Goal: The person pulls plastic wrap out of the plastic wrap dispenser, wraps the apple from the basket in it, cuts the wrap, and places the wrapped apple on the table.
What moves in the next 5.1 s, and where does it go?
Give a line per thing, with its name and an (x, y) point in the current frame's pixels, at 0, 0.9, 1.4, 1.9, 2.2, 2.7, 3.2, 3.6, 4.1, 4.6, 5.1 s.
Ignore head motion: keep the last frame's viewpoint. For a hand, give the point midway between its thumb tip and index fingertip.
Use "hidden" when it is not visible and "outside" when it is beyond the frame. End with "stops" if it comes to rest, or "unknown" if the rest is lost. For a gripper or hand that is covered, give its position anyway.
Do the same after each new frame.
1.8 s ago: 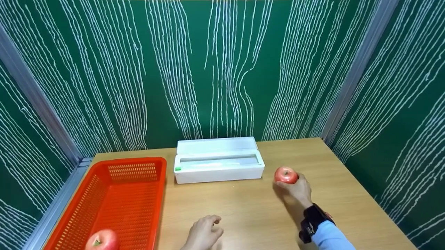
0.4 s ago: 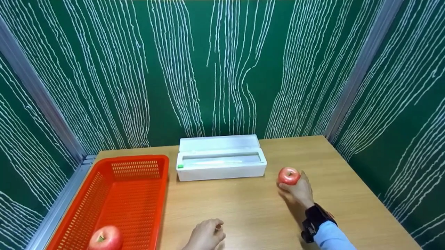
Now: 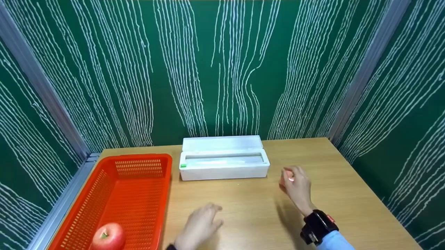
clear plastic wrap sheet: hidden (224, 161) (225, 161) (224, 160) (226, 159) (226, 156) (226, 154) (226, 151) (226, 149) (226, 147) (227, 145)
left hand: (231, 213) (206, 163) (202, 164) (204, 162) (203, 158) (203, 152) (203, 147) (203, 143) (202, 138) (201, 134) (201, 129)
right hand: (293, 168) (259, 159) (263, 165) (261, 161) (264, 157) (264, 150) (266, 146) (267, 143) (267, 137) (270, 133) (269, 128)

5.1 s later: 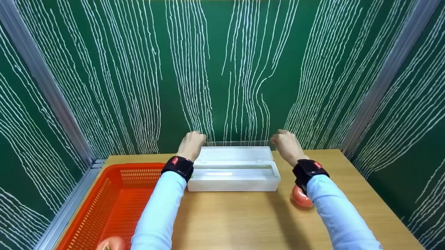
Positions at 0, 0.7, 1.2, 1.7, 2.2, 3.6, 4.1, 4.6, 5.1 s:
clear plastic wrap sheet: (236, 156) (237, 153) (237, 151) (238, 148) (238, 144) (239, 141) (240, 149) (240, 166) (241, 181)
left hand: (210, 139) (210, 134) (209, 130) (209, 124) (209, 119) (207, 115) (213, 127) (210, 155) (209, 185)
right hand: (281, 140) (283, 134) (284, 129) (286, 123) (289, 118) (294, 116) (301, 131) (310, 157) (313, 181)

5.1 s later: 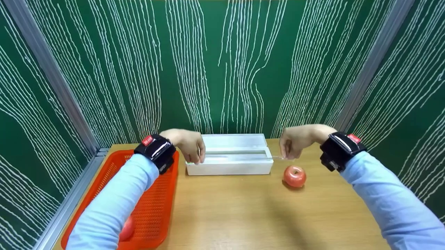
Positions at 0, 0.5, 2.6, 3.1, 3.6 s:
clear plastic wrap sheet: (235, 158) (238, 176) (232, 196) stops
left hand: (207, 162) (208, 188) (207, 227) (208, 222) (219, 193)
right hand: (299, 158) (299, 183) unknown

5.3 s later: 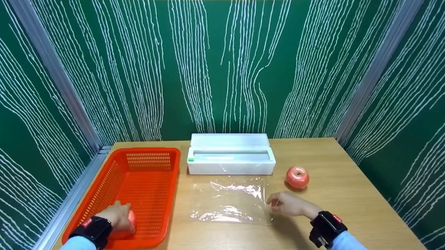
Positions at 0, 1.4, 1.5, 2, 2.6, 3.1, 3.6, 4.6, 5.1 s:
red apple: (123, 222) (232, 197) (232, 199) (234, 202) (233, 201) (233, 203) (233, 202) (235, 203) (234, 198)
clear plastic wrap sheet: (229, 199) (229, 199) (229, 199) (229, 199) (233, 195) (230, 194) (231, 192) (231, 188) (230, 185)
left hand: (140, 215) (247, 196) (248, 197) (248, 201) (248, 199) (246, 203) (245, 207) (245, 202) (245, 196)
right hand: (278, 206) (271, 211) (270, 212) (266, 216) (262, 216) (255, 221) (249, 214) (254, 213) (254, 200)

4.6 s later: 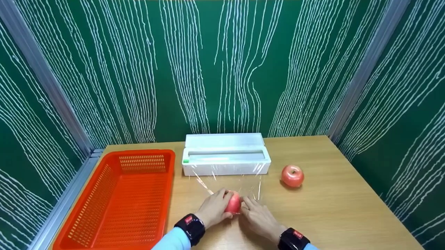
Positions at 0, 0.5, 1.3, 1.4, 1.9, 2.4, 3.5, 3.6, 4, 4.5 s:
red apple: (232, 203) (231, 199) (228, 191) (227, 190) (225, 186) (225, 182) (229, 178) stops
clear plastic wrap sheet: (227, 188) (226, 186) (228, 181) (227, 180) (225, 177) (225, 175) stops
left hand: (242, 202) (242, 196) (239, 185) (238, 183) (231, 179) (227, 170) (237, 175) stops
right hand: (251, 213) (250, 199) (245, 192) (243, 191) (238, 185) (235, 180) (238, 174) stops

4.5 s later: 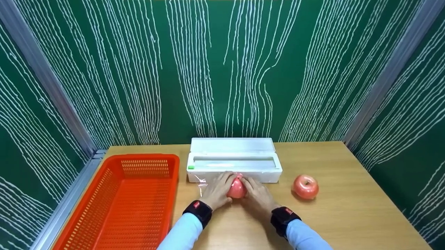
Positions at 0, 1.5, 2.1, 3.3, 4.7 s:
left hand: (243, 185) (244, 183) (245, 183) (241, 179) (236, 177)

